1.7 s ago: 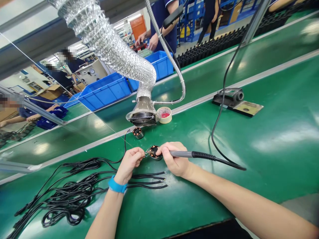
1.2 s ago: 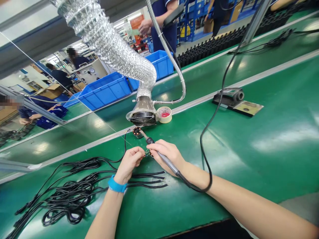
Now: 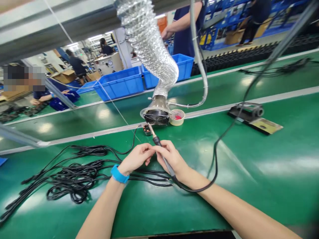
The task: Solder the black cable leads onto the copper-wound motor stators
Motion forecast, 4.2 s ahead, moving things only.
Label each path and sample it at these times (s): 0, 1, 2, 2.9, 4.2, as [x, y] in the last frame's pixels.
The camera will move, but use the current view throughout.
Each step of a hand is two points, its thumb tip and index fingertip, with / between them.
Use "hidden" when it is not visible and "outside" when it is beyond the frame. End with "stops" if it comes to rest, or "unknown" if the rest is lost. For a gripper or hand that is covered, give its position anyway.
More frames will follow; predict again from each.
grey soldering iron: [163, 156] [172, 153] [195, 168] [202, 163] [165, 154]
black power cable: [95, 153] [106, 152] [106, 152] [107, 151] [104, 152]
thin silver solder wire: [131, 129] [137, 131] [137, 133] [137, 133] [136, 129]
right hand: [160, 155]/[151, 148] [166, 152]/[162, 143] [176, 155]/[171, 162] [183, 148]/[175, 156] [161, 155]/[155, 148]

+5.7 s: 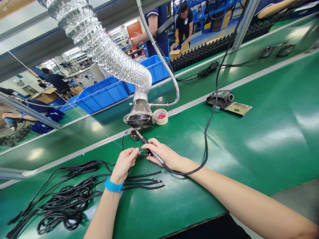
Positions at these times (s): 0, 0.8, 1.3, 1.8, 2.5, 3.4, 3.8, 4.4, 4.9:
left hand: [140, 149]/[138, 156] [142, 149]/[142, 155] [144, 150]/[142, 157] [143, 152]/[141, 156] [143, 150]/[144, 155] [144, 152]/[143, 156] [145, 153]/[142, 157] [145, 154]/[144, 157] [144, 150]/[144, 157]
right hand: [149, 157]/[142, 149] [147, 152]/[140, 146] [146, 152]/[139, 145] [148, 151]/[141, 145] stops

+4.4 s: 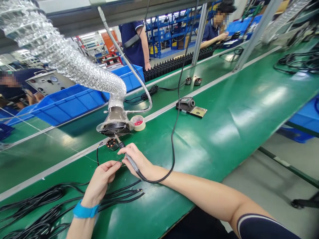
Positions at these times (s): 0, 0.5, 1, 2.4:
black power cable: [47, 198] [43, 198] stops

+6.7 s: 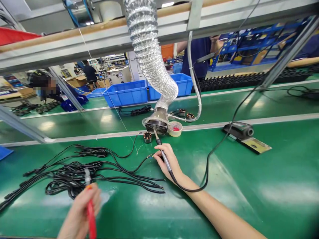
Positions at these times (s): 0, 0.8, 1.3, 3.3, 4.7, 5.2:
red-handled cutting pliers: [90, 199] [140, 164] [141, 163] outside hidden hidden
left hand: [95, 185]/[93, 194] [143, 167]/[147, 156] [143, 167]/[146, 156] outside [155, 154]/[154, 160] [156, 153]/[155, 159]

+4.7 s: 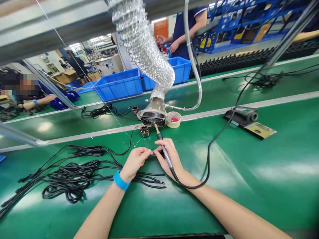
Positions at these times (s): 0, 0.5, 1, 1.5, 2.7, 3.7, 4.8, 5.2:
grey soldering iron: [165, 152] [165, 152] [166, 153] [164, 150] [163, 154] [163, 154] [170, 153] [174, 152]
copper-wound motor stator: [161, 153] [159, 155] [164, 155] [164, 152] [165, 156] [162, 154] [144, 131] [148, 129]
left hand: [153, 150]/[152, 155] [154, 148]/[153, 154] [152, 152]/[148, 155] [151, 148]/[152, 155] [154, 149]/[153, 152] [153, 149]/[152, 156] [141, 129]/[141, 135] [129, 135]/[123, 129]
right hand: [158, 150]/[156, 144] [157, 150]/[155, 143] [158, 152]/[155, 144] [158, 152]/[156, 144] [155, 157]/[155, 146] [156, 155]/[154, 146] [163, 148]/[159, 141] [167, 147]/[165, 140]

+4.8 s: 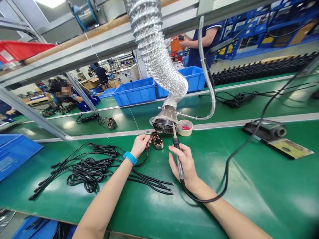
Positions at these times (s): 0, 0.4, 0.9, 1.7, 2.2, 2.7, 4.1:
copper-wound motor stator: [155, 136] [159, 135] [159, 135] [158, 138] [143, 133] [136, 121] [126, 122]
copper-wound motor stator: [159, 143] [159, 143] [159, 143] [162, 144] [148, 138] [143, 121] [131, 123]
black power cable: [105, 152] [107, 151] [107, 151] [107, 151] [106, 153] [106, 152] [108, 125]
black power cable: [101, 149] [101, 149] [101, 149] [101, 149] [101, 150] [101, 149] [105, 121]
left hand: [152, 134]/[151, 139] [140, 139]/[135, 132] [128, 136]/[128, 132] [161, 147]/[162, 143] [150, 142]/[147, 141] [147, 121]/[143, 119] [118, 119]/[116, 121]

